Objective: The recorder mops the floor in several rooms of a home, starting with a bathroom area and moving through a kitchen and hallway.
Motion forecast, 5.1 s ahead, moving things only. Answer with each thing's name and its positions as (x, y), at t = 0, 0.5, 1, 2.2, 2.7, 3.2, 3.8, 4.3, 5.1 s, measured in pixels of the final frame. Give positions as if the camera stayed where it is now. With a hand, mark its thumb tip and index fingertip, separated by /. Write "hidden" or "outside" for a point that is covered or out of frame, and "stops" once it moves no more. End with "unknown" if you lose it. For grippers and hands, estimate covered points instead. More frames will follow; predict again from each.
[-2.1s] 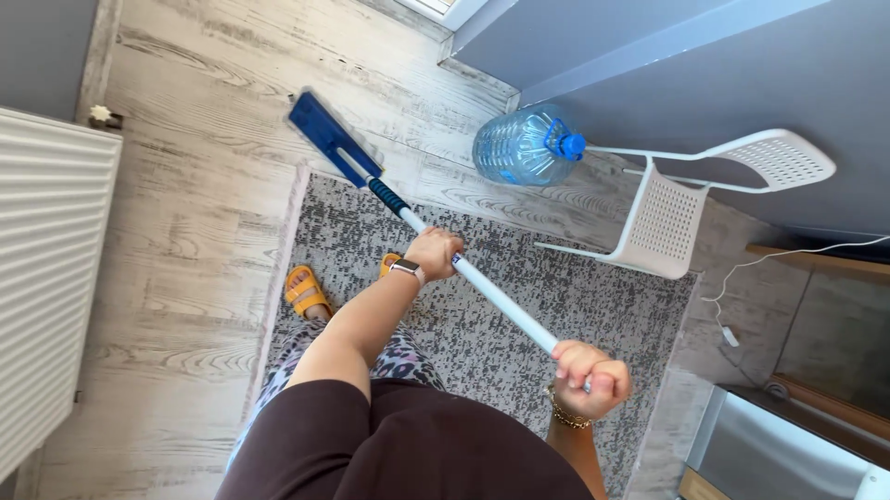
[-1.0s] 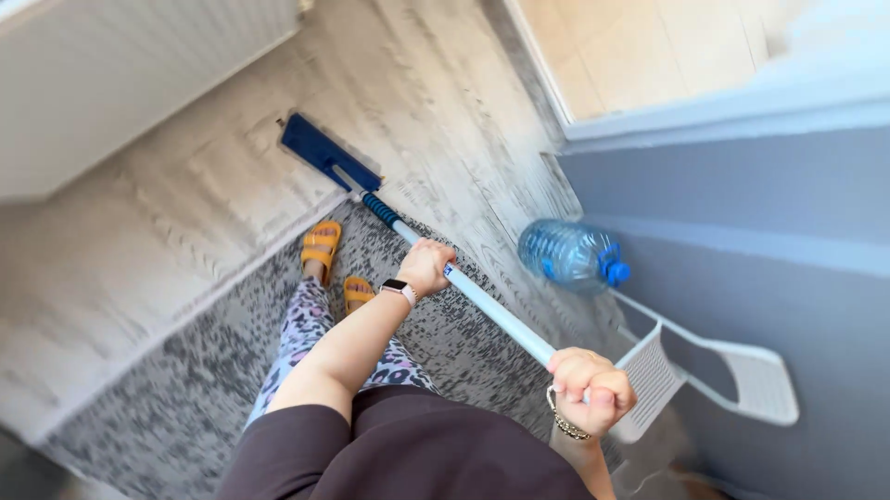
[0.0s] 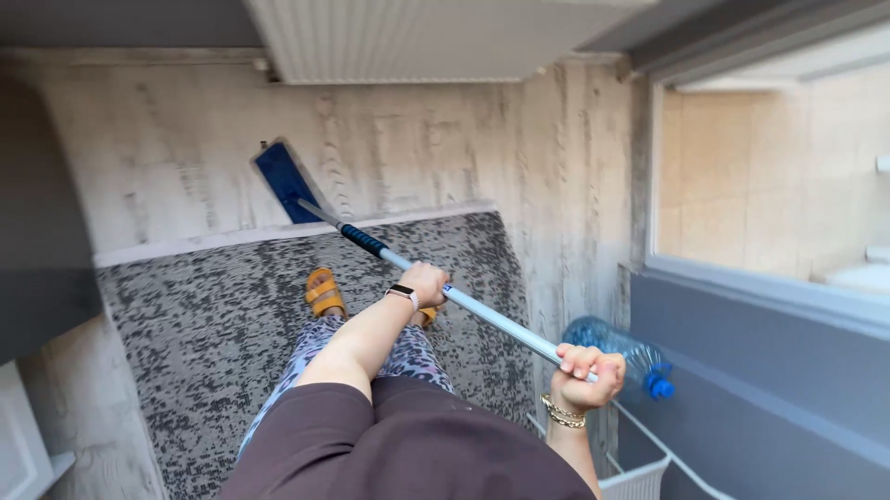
flat mop with blue head and silver handle: (392, 258) (247, 249) (149, 241) (120, 329) (32, 440) (9, 477) (7, 481) outside outside
left hand: (440, 293)/(439, 292) (325, 262)/(324, 260) (262, 217)/(250, 214) (195, 256)/(193, 257) (123, 352)/(117, 350) (70, 371)/(72, 381) (27, 371)/(36, 372) (53, 418)/(62, 413) outside
right hand: (615, 360)/(599, 370) (466, 267)/(459, 281) (315, 206)/(320, 203) (159, 147)/(176, 162) (35, 327)/(59, 328) outside outside outside outside

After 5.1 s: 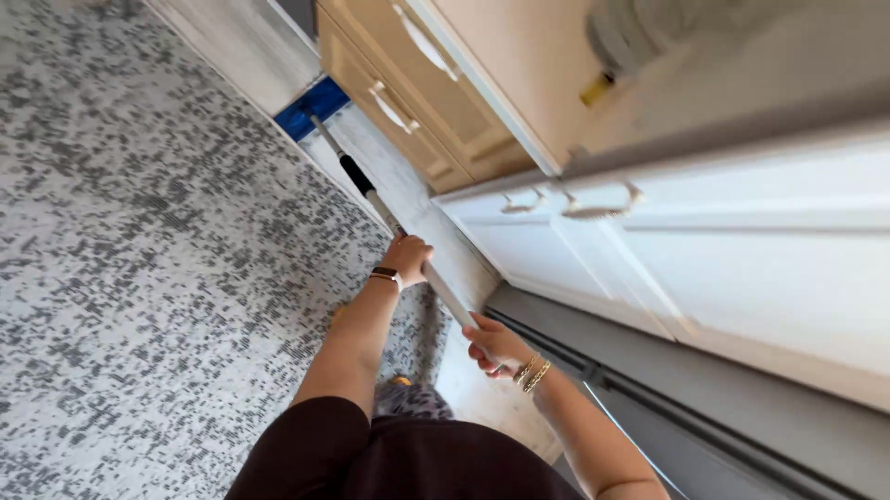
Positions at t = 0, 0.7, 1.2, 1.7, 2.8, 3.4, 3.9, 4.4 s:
flat mop with blue head and silver handle: (382, 211) (296, 71) outside outside outside outside outside outside
left hand: (428, 275)/(426, 262) (359, 133)/(359, 128) (262, 22)/(263, 11) outside outside outside outside outside
right hand: (466, 332)/(467, 315) (393, 162)/(394, 165) (275, 11)/(281, 28) outside outside outside outside unknown

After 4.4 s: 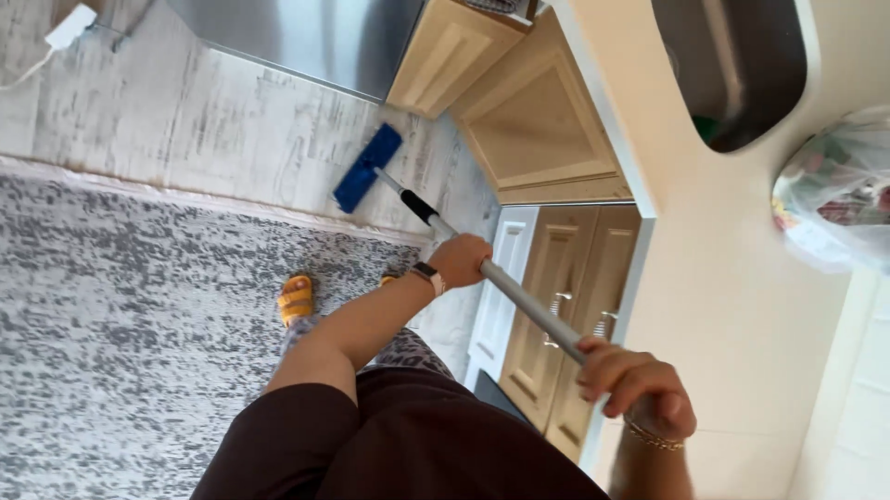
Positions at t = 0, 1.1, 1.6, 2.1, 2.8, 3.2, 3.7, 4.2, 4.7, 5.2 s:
flat mop with blue head and silver handle: (444, 229) (427, 180) (379, 202) (466, 217) (360, 184) (166, 132) (208, 125) (370, 185) (374, 183) (389, 183)
left hand: (490, 269)/(483, 265) (465, 221)/(453, 222) (434, 229)/(423, 231) (516, 241)/(500, 239) (414, 228)/(410, 224) (233, 189)/(235, 178) (312, 191)/(302, 186) (436, 236)/(429, 236) (419, 226)/(416, 222) (437, 226)/(435, 223)
right hand: (660, 396)/(606, 406) (580, 292)/(568, 314) (574, 289)/(568, 308) (640, 329)/(633, 332) (568, 288)/(556, 304) (323, 210)/(323, 227) (434, 211)/(430, 227) (610, 341)/(612, 341) (548, 300)/(533, 312) (600, 289)/(574, 294)

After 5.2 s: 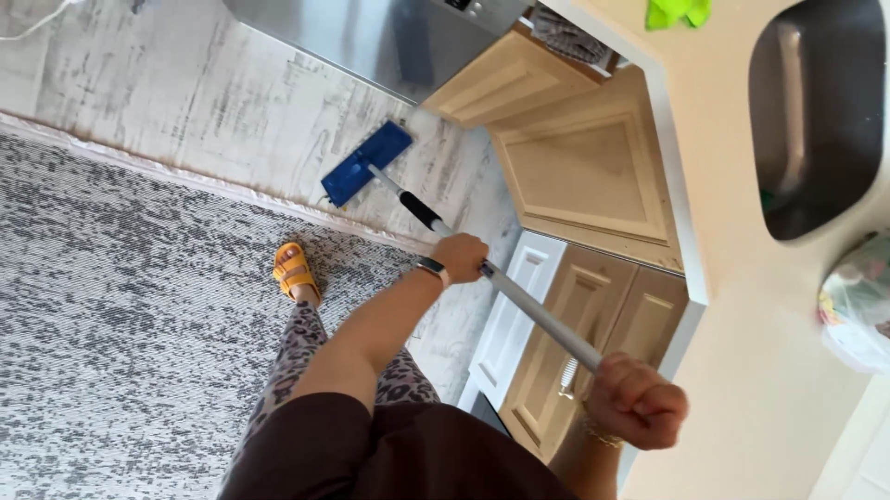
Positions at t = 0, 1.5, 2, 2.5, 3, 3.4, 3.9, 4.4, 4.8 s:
flat mop with blue head and silver handle: (442, 231) (287, 137) (200, 93) (192, 125) (160, 102) (78, 81) (3, 139) outside outside
left hand: (478, 269)/(476, 265) (347, 180)/(348, 172) (278, 141)/(278, 132) (289, 166)/(286, 158) (254, 152)/(253, 143) (190, 128)/(194, 121) (185, 162)/(190, 151) (64, 187)/(57, 179) outside
right hand: (676, 413)/(643, 408) (509, 282)/(478, 269) (410, 230)/(383, 219) (402, 243)/(381, 235) (381, 232)/(353, 223) (266, 230)/(248, 218) (91, 418)/(143, 351) outside unknown

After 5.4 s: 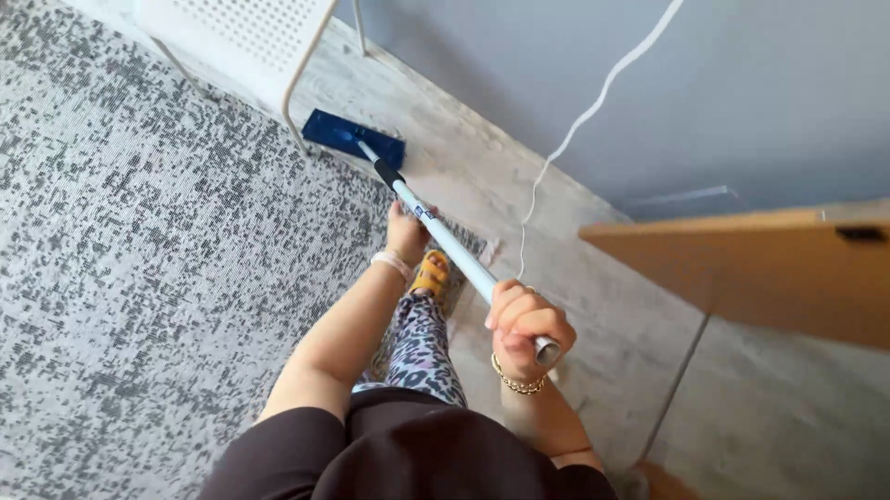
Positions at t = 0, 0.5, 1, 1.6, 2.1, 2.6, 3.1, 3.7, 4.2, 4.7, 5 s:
flat mop with blue head and silver handle: (414, 206) (422, 104) (387, 63) (382, 74) (379, 70) (487, 123) (586, 187) (530, 123) (572, 167) (636, 247) (642, 297)
left hand: (421, 211)/(399, 192) (399, 128)/(410, 128) (373, 87)/(357, 98) (364, 90)/(331, 92) (374, 108)/(392, 140) (481, 158)/(489, 179) (577, 232)/(548, 221) (494, 170)/(479, 167) (527, 213)/(514, 211) (584, 281)/(570, 267) (590, 329)/(570, 297)
right hand: (507, 339)/(511, 335) (562, 124)/(562, 133) (513, 34)/(518, 48) (483, 68)/(492, 78) (530, 97)/(528, 114) (679, 171)/(670, 186) (792, 275)/(771, 285) (672, 180)/(657, 196) (743, 243)/(719, 261) (810, 377)/(775, 387) (797, 472)/(763, 469)

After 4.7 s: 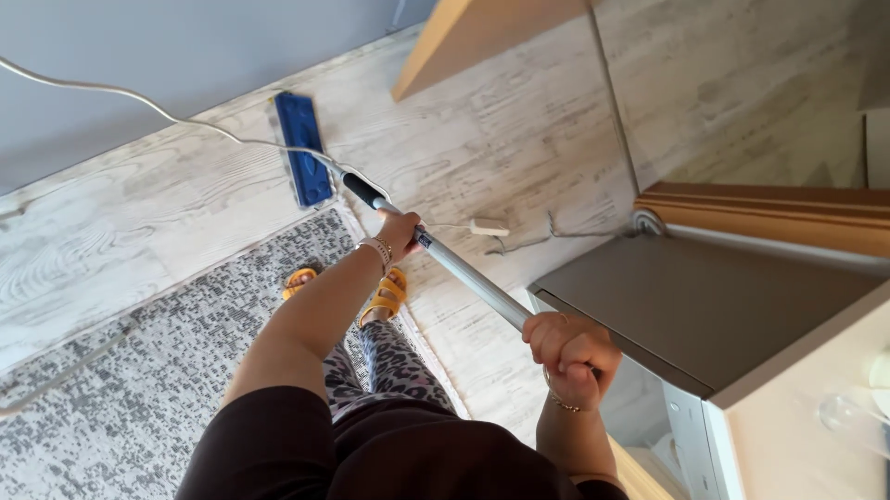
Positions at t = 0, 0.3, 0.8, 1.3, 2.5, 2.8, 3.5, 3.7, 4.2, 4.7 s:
flat mop with blue head and silver handle: (388, 210) (455, 224) (536, 295) (527, 342) (491, 486) (491, 469) (468, 461) (470, 449) (499, 394) (544, 317)
left hand: (418, 216)/(398, 212) (471, 237)/(433, 221) (531, 311)/(497, 284) (517, 339)/(502, 326) (471, 423)/(467, 428) (472, 415)/(469, 421) (459, 470)/(448, 457) (460, 460)/(449, 447) (483, 400)/(474, 394) (525, 333)/(515, 326)
right hand: (576, 370)/(567, 370) (652, 414)/(629, 414) outside outside outside outside outside outside outside (526, 434)/(508, 419)

